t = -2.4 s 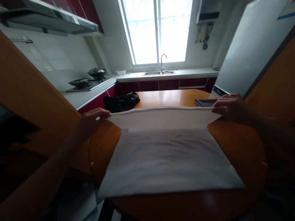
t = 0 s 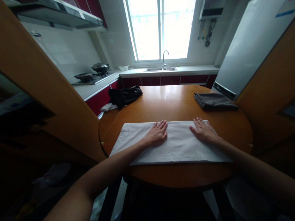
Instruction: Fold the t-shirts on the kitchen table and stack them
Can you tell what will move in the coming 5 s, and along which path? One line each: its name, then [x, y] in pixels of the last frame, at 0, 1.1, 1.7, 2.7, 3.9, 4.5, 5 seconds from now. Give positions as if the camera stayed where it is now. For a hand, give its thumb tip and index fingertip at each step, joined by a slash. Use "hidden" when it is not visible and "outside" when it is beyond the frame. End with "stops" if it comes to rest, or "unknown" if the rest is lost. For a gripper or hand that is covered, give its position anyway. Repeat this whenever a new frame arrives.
left hand: [167, 133]/[168, 124] [167, 133]/[168, 124] [144, 130]/[141, 122] [140, 141]/[140, 130] [175, 151]/[176, 138] [191, 145]/[189, 134] unknown
right hand: [190, 127]/[194, 120] [198, 121]/[203, 114] [190, 128]/[193, 121] [191, 133]/[191, 122] [189, 140]/[190, 129] [196, 137]/[193, 129] [219, 125]/[217, 128]

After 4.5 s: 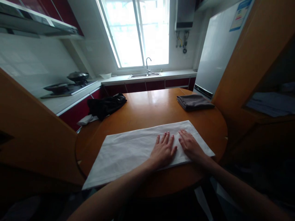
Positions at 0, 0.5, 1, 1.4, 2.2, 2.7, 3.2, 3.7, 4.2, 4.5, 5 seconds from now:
white t-shirt: [152, 149] [152, 149] [152, 146] [152, 147] [153, 147] [149, 143] [143, 99] [149, 130] stops
right hand: [180, 139]/[178, 131] [199, 124]/[198, 127] [193, 131]/[197, 132] [195, 130]/[195, 126] [181, 125]/[182, 124] [181, 121]/[181, 121] [177, 90]/[177, 91] [190, 135]/[187, 137] [161, 118]/[162, 112] [158, 119]/[161, 114] [172, 115]/[175, 111]

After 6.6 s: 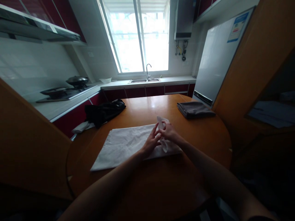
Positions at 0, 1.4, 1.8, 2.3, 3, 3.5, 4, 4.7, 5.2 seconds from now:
white t-shirt: [141, 142] [129, 145] [131, 144] [127, 143] [126, 146] [128, 146] [127, 147] [131, 146] [131, 146]
left hand: [163, 134]/[158, 123] [132, 113]/[135, 104] [134, 114]/[138, 104] [121, 124]/[127, 109] [111, 146]/[111, 135] [109, 146]/[109, 137] [109, 145]/[111, 135] [127, 140]/[127, 133] [126, 141]/[126, 133]
right hand: [159, 129]/[161, 121] [155, 145]/[151, 144] [152, 162]/[151, 153] [146, 166]/[149, 170] [143, 130]/[144, 126] [143, 132]/[143, 126] [138, 145]/[138, 136] [133, 137]/[135, 129] [139, 133]/[139, 129]

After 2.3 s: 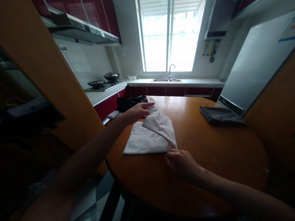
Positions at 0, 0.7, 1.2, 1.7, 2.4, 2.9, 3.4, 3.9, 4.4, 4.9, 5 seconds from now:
white t-shirt: [156, 132] [150, 136] [150, 137] [149, 138] [151, 138] stops
left hand: [151, 115]/[156, 103] [138, 133]/[138, 124] [136, 133]/[134, 125] [135, 132]/[137, 124] [149, 132]/[148, 125] [148, 132]/[148, 125] unknown
right hand: [167, 157]/[169, 162] [164, 126]/[164, 122] [163, 127]/[164, 122] [159, 138]/[159, 130] [154, 129]/[156, 123] [161, 127]/[161, 123] [167, 145]/[167, 145] [172, 147]/[166, 144] [168, 134]/[164, 128] [158, 138]/[158, 130] [159, 131]/[158, 124]

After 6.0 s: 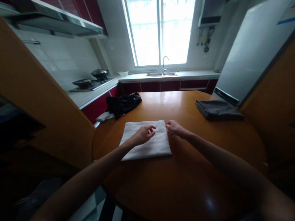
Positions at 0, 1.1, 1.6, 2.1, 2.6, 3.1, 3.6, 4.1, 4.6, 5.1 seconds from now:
white t-shirt: [146, 140] [144, 142] [161, 121] [183, 106] [234, 99] [225, 98] [220, 102] stops
left hand: [155, 132]/[156, 130] [161, 132]/[161, 130] [156, 95]/[157, 94] [180, 77]/[179, 75] [209, 87]/[210, 85] [205, 95]/[204, 93] [206, 103]/[202, 99] [209, 108]/[204, 102] [202, 100]/[200, 99] [199, 101]/[200, 97]
right hand: [166, 127]/[165, 129] [169, 133]/[163, 131] unknown

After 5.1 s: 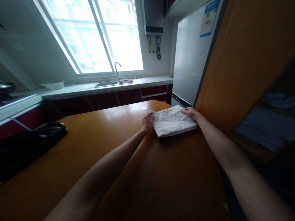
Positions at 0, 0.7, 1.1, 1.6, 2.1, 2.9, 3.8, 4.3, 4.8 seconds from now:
left hand: [153, 118]/[153, 113] [172, 126]/[169, 121] [166, 121]/[163, 116] [177, 131]/[176, 125] [175, 134]/[177, 134] [174, 139]/[178, 130] [152, 116]/[151, 117] [152, 116]/[152, 116] [169, 126]/[169, 120]
right hand: [179, 112]/[182, 113] [177, 105]/[177, 104] [177, 115]/[178, 110] [190, 120]/[191, 121] [193, 124]/[194, 124] [191, 125]/[192, 125] [187, 118]/[186, 118] [190, 115]/[186, 110] [182, 117]/[183, 111]

